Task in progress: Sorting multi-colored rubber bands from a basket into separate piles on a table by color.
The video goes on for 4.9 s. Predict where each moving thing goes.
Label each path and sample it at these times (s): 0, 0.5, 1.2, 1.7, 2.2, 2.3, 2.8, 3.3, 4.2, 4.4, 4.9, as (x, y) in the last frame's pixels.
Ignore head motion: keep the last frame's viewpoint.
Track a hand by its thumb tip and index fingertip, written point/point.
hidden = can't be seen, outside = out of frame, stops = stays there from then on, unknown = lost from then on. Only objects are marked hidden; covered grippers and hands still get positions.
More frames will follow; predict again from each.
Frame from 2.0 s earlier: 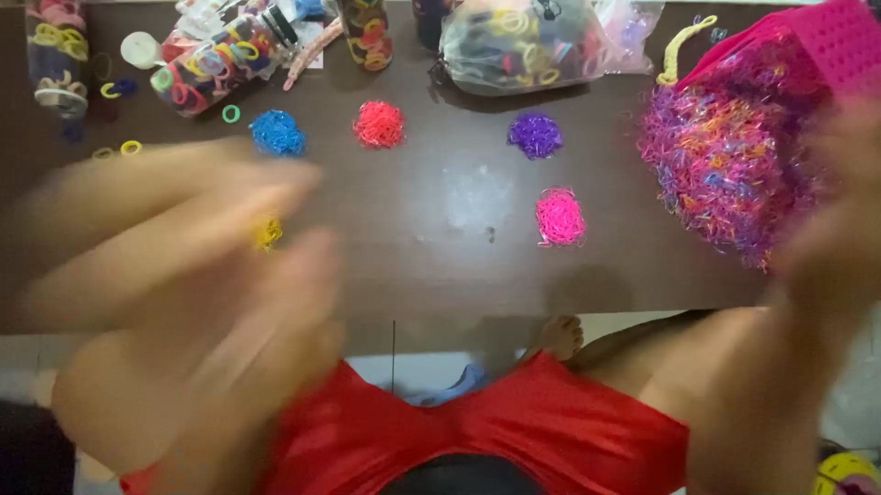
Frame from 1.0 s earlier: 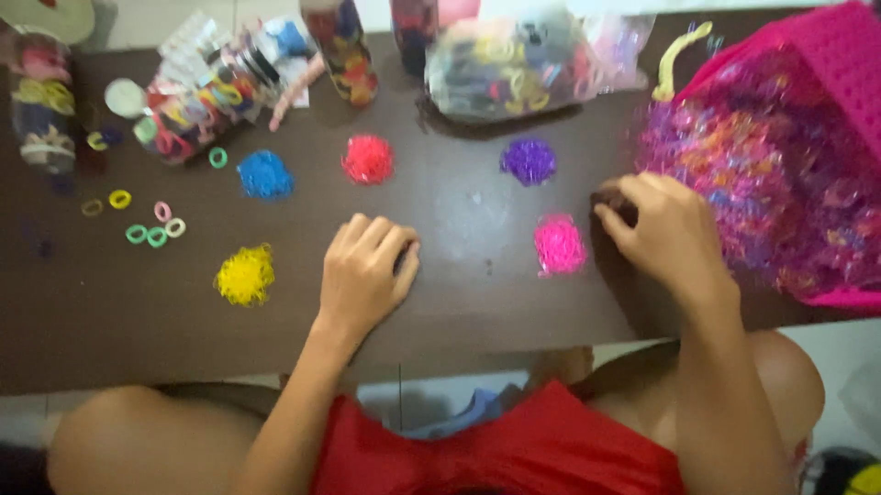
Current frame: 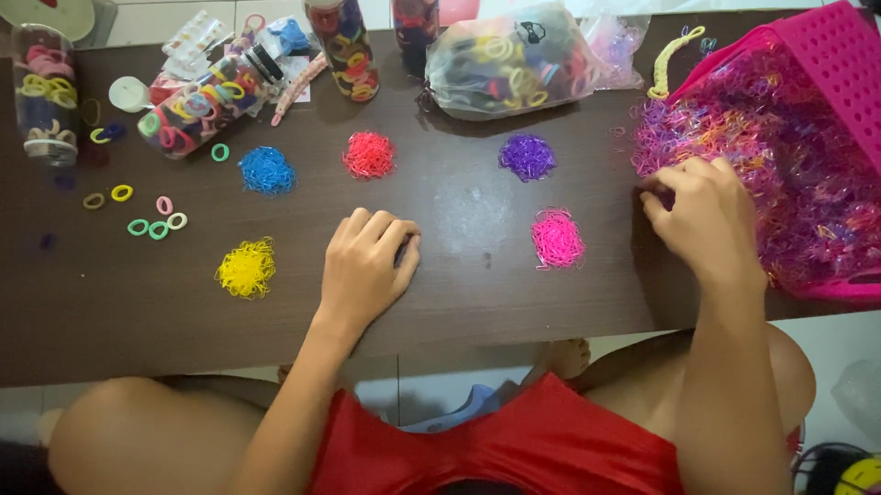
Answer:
pink rubber band: hidden hidden (634, 166) (575, 224) hidden hidden hidden hidden hidden hidden hidden
right hand: (651, 199)/(653, 185) (662, 176)/(661, 162) (651, 167)/(651, 161) (589, 229)/(583, 214) (500, 269)/(500, 235) (479, 261)/(479, 229) (496, 225)/(499, 222) (509, 220)/(513, 220) (549, 230)/(552, 224) (588, 209)/(587, 203) (698, 156)/(693, 146)

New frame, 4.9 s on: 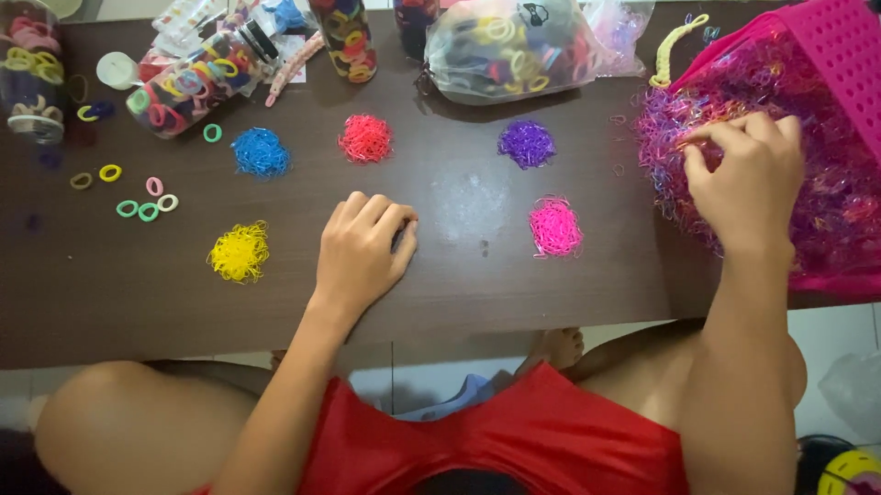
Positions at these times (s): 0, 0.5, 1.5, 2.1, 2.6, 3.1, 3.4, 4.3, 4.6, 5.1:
yellow rubber band: hidden (687, 145) (466, 264) (228, 220) hidden hidden hidden hidden hidden hidden
left hand: (408, 221)/(407, 221) (408, 222)/(407, 223) (464, 261)/(461, 258) (212, 228)/(220, 213) (228, 220)/(226, 221) (276, 217)/(260, 201) (370, 215)/(363, 202) (396, 220)/(390, 217) stops
right hand: (700, 146)/(695, 137) (702, 147)/(700, 142) (476, 264)/(470, 265) (495, 245)/(491, 240) (507, 241)/(502, 237) (637, 161)/(632, 147) (707, 168)/(700, 154) (676, 170)/(680, 171) (679, 161)/(680, 164) (680, 168)/(685, 163)

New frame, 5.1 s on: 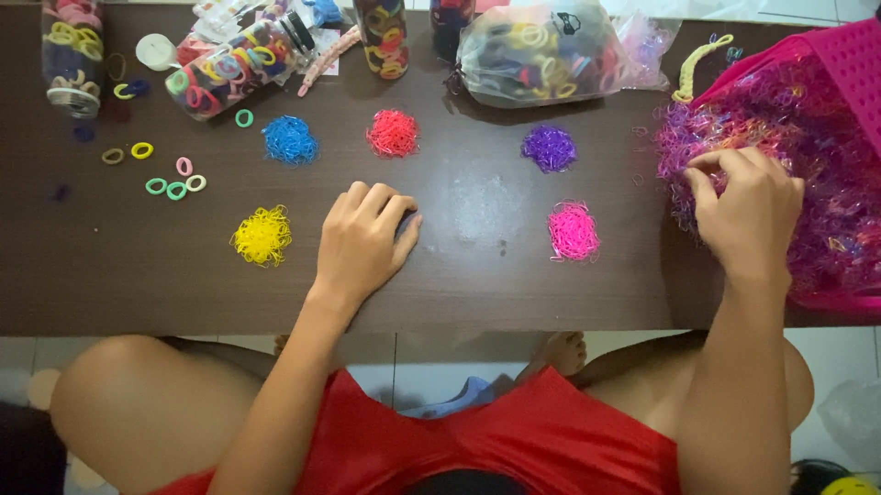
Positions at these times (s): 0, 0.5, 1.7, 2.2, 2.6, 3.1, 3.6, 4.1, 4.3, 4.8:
blue rubber band: (687, 169) (588, 190) (280, 128) hidden hidden hidden hidden hidden hidden hidden
red rubber band: hidden hidden hidden hidden hidden hidden (634, 160) (502, 233) (501, 240) (374, 124)
left hand: (412, 211)/(408, 208) (444, 225)/(447, 204) (273, 142)/(284, 122) (329, 156)/(328, 122) (413, 197)/(417, 175) (413, 201)/(417, 180) (417, 204)/(421, 182) (498, 237)/(500, 226) (497, 242)/(496, 239) (366, 125)/(368, 124)
right hand: (694, 174)/(699, 169) (589, 199)/(591, 187) (540, 213)/(538, 198) (598, 184)/(596, 171) (707, 163)/(698, 150) (657, 175)/(661, 164) (636, 162)/(649, 162) (515, 234)/(513, 220) (513, 235)/(508, 227) (555, 206)/(556, 192)

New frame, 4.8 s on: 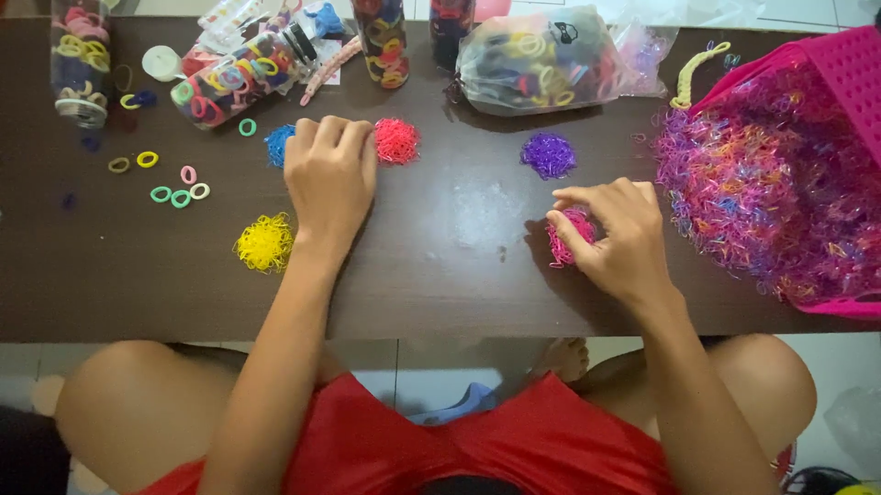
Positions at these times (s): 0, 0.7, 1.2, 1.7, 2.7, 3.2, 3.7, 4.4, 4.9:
left hand: (368, 131)/(369, 130) (394, 164)/(395, 149) (423, 197)/(424, 184) (424, 197)/(423, 184) (424, 200)/(424, 185) (425, 199)/(425, 184) (425, 200)/(425, 185) (425, 198)/(424, 186) (427, 200)/(428, 195)
right hand: (553, 210)/(553, 196) (674, 166)/(665, 155) (653, 170)/(656, 154) (703, 159)/(695, 152) (703, 182)/(698, 172) (683, 178)/(691, 165) (678, 175)/(676, 169) (661, 170)/(664, 147) (636, 169)/(647, 163)

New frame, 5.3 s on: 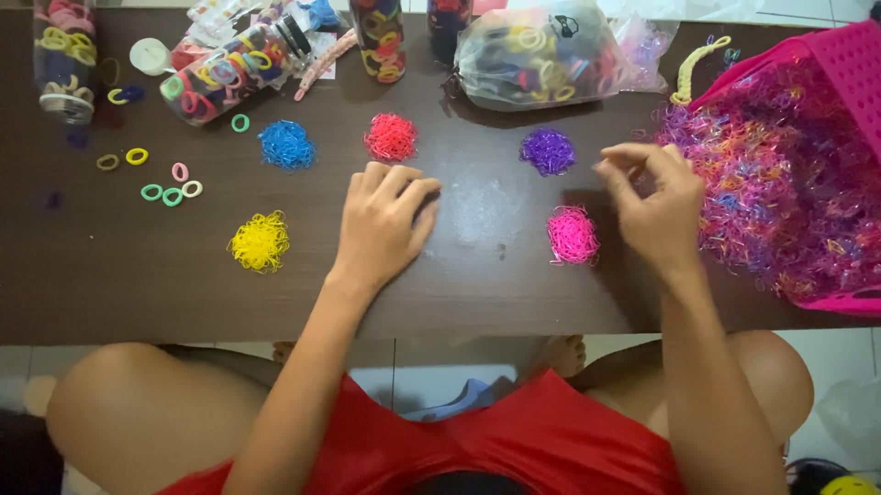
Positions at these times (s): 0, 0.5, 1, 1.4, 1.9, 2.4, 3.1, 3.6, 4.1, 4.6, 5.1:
purple rubber band: (599, 161) (520, 236) (499, 228) (487, 215) (504, 230) (554, 143) hidden hidden hidden hidden hidden
pink rubber band: hidden hidden hidden hidden hidden hidden hidden hidden hidden (625, 171) (591, 210)
left hand: (432, 201)/(438, 187) (516, 241)/(514, 233) (491, 219)/(495, 224) (483, 220)/(482, 215) (500, 224)/(498, 227) (499, 221)/(496, 216) (496, 233)/(498, 217) stops
right hand: (601, 167)/(609, 158) (521, 232)/(528, 225) (527, 230)/(530, 224) (694, 156)/(694, 147) (511, 233)/(511, 233) (557, 144)/(559, 142) (700, 163)/(686, 145) (640, 181)/(645, 174) (682, 169)/(678, 160) (631, 176)/(649, 177) (605, 216)/(599, 205)

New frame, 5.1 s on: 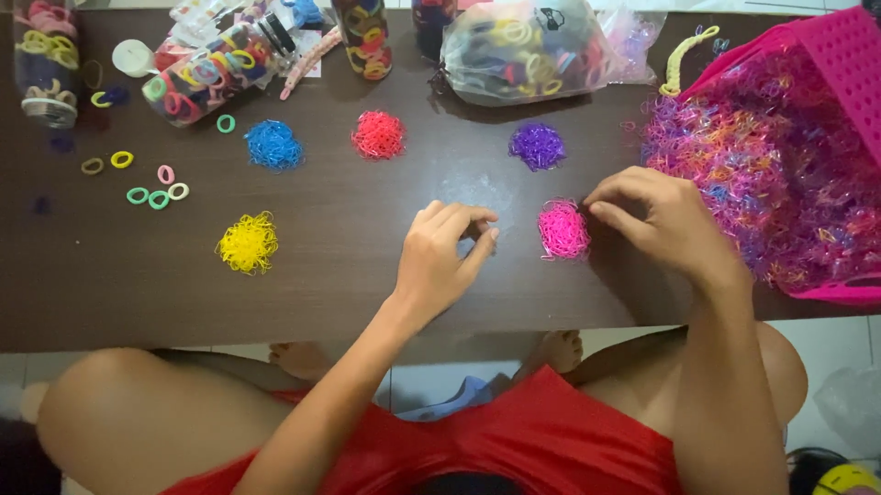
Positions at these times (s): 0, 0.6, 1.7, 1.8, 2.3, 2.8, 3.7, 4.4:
right hand: (599, 212)/(593, 202) (590, 287)/(583, 187) (600, 259)/(596, 247) (605, 265)/(596, 252) (596, 275)/(586, 256) (600, 274)/(587, 260) (608, 270)/(598, 255) (561, 270)/(579, 192)

